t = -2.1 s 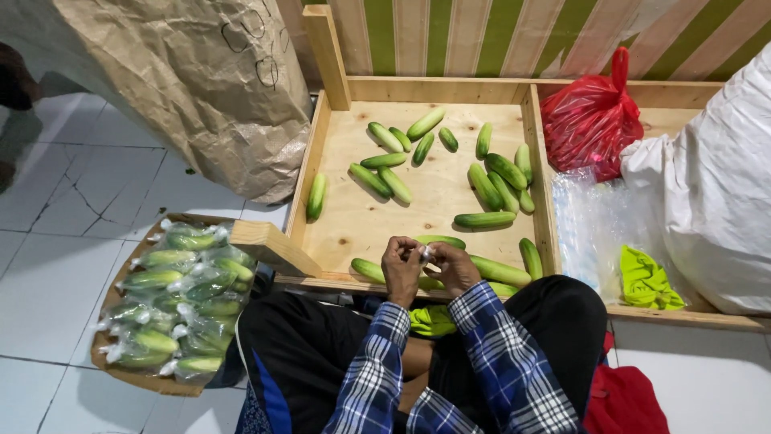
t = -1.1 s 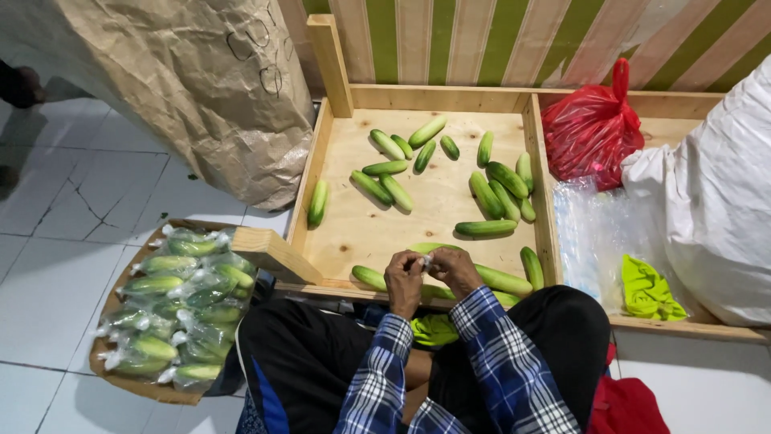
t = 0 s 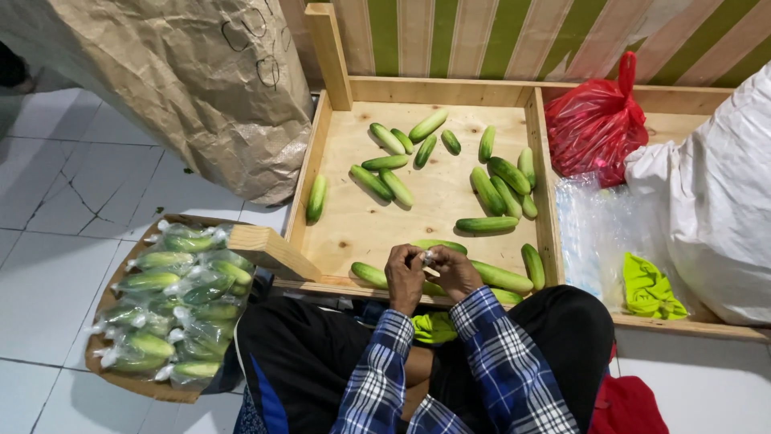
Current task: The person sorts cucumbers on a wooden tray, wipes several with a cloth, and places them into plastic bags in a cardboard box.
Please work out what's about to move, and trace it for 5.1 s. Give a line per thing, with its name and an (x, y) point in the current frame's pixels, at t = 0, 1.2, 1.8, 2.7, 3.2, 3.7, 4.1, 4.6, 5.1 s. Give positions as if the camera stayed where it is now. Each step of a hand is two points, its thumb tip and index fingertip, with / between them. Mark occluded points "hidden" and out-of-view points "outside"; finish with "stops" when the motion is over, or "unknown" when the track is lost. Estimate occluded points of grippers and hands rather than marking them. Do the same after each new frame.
cucumber in a knotted clear bag: (431, 281) (430, 281) (429, 282) (422, 279) (422, 278) (416, 280) (407, 276) (418, 266) (370, 268)
left hand: (421, 253)/(420, 253) (427, 258)/(424, 250) (412, 257)/(413, 257) (422, 261)/(414, 249) (412, 256)/(412, 247) (406, 258)/(404, 250) (398, 259)/(398, 257) (403, 259)/(404, 260) (341, 277)/(337, 274)
right hand: (432, 256)/(428, 252) (426, 251)/(425, 252) (412, 253)/(413, 255) (419, 251)/(421, 253) (418, 259)/(418, 248) (411, 252)/(409, 250) (407, 266)/(401, 253) (415, 262)/(410, 244) (382, 284)/(382, 245)

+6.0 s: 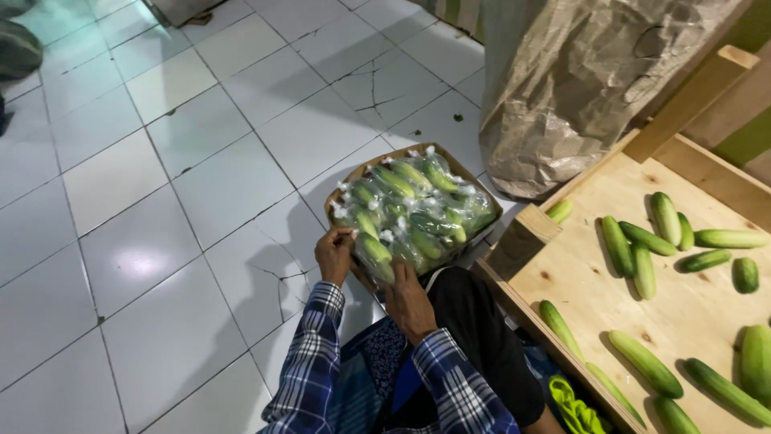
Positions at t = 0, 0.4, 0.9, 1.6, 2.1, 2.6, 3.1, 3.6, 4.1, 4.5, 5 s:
left hand: (355, 235)/(353, 229) (356, 241)/(351, 233) (359, 243)/(350, 232) (357, 243)/(358, 234) (349, 237)/(348, 242) (347, 234)/(351, 232) (372, 241)/(374, 237) (453, 273)/(459, 270) (603, 357)/(614, 359) (631, 360)/(641, 356) (620, 310)/(637, 301)
right hand: (385, 285)/(389, 265) (379, 294)/(383, 286) (379, 296)/(383, 283) (371, 302)/(375, 284) (368, 303)/(374, 283) (367, 300)/(376, 281) (387, 283)/(396, 262) (479, 293)/(472, 294) (641, 362)/(634, 359) (670, 371)/(669, 365) (632, 330)/(629, 320)

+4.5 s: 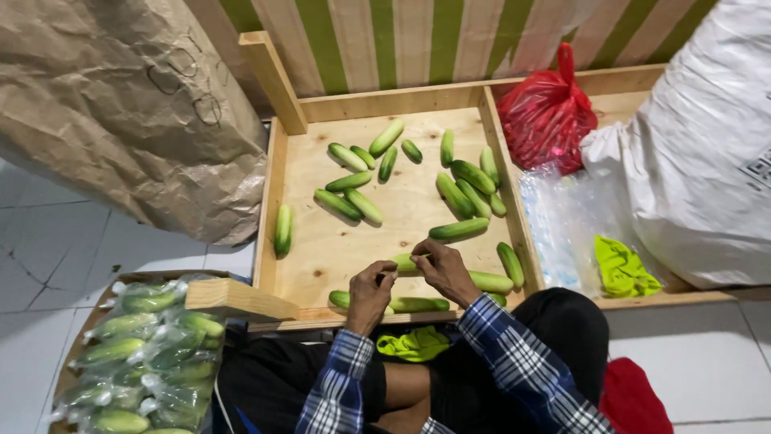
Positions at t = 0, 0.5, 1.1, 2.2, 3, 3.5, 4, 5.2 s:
pale green cucumber: (364, 206) (364, 206) (362, 202) (369, 259) (366, 287) (380, 287) (398, 324) (395, 334)
neon yellow cloth: (413, 344) (413, 344) (413, 344) (413, 344) (399, 342) (403, 322) (402, 310) (392, 280)
left hand: (395, 275)/(397, 266) (373, 243)/(375, 227) (375, 236)/(383, 211) (378, 258)/(362, 246) (349, 272)/(354, 262) (366, 273)/(372, 256) (391, 286)/(397, 268) (380, 300)/(389, 288)
right hand: (415, 259)/(413, 255) (392, 246)/(387, 241) (382, 239)/(380, 233) (411, 316)/(412, 307) (409, 344)/(412, 333) (423, 345)/(415, 321) (397, 339)/(403, 315) (402, 316)/(401, 292)

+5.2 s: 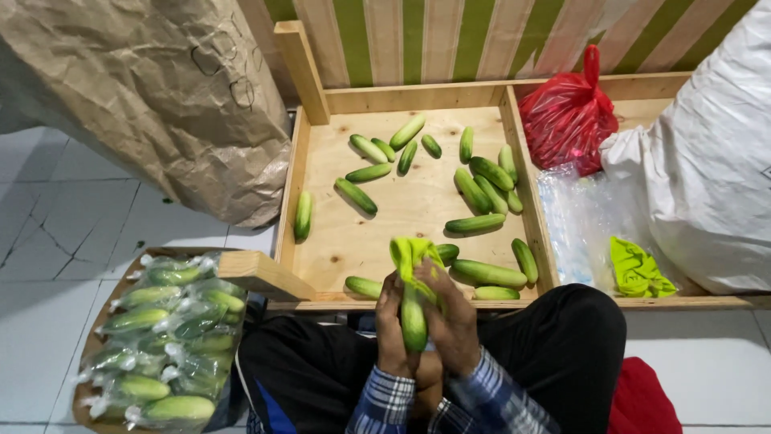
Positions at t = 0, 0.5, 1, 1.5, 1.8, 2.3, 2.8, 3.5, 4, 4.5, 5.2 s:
pale green cucumber: (413, 311) (421, 309) (420, 303) (416, 302) (401, 272) (407, 290) (417, 297) (410, 274) (413, 274) (415, 305) (405, 289)
neon yellow cloth: (414, 258) (418, 248) (419, 248) (416, 261) (405, 297) (411, 271) (417, 264) (414, 305) (420, 295) (433, 260) (439, 285)
left hand: (399, 279)/(408, 268) (410, 279)/(412, 262) (410, 272)/(416, 254) (398, 262)/(420, 249) (407, 270)/(400, 252) (382, 258)/(399, 241) (402, 255)/(415, 246) (390, 255)/(405, 243) (397, 259)/(404, 243) (410, 277)/(421, 261) (392, 270)/(400, 270)
right hand: (421, 294)/(421, 271) (431, 271)/(425, 253) (429, 277)/(422, 254) (425, 290)/(417, 265) (415, 342)/(405, 317) (422, 303)/(413, 278) (430, 288)/(424, 259) (421, 348)/(412, 323) (429, 346)/(417, 310) (435, 277)/(428, 253) (439, 289)/(437, 268)

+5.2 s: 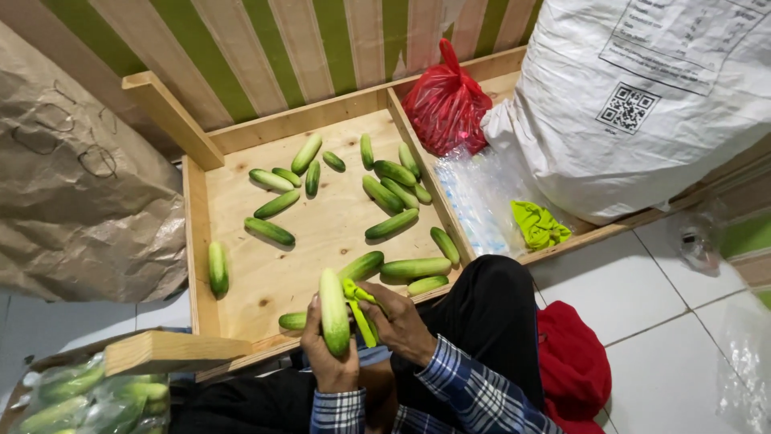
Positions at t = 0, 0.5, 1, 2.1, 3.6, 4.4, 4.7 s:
pale green cucumber: (334, 312) (329, 311) (333, 314) (334, 308) (345, 300) (375, 267) (364, 275)
neon yellow cloth: (358, 301) (377, 344) (387, 343) stops
clear plastic bag: hidden hidden hidden (523, 169) (338, 216) (337, 259) (338, 285)
left hand: (315, 298)/(324, 295) (310, 297)/(323, 281) (314, 300)/(326, 282) (317, 291)/(335, 278) (327, 292)/(340, 283) (333, 298)/(310, 287) (348, 284)/(327, 284)
right hand: (364, 303)/(357, 282) (364, 356)/(350, 334) (487, 197)/(486, 199) (519, 181)/(518, 182) (376, 255)/(366, 231) (384, 275)/(381, 262) (352, 304)/(364, 277)

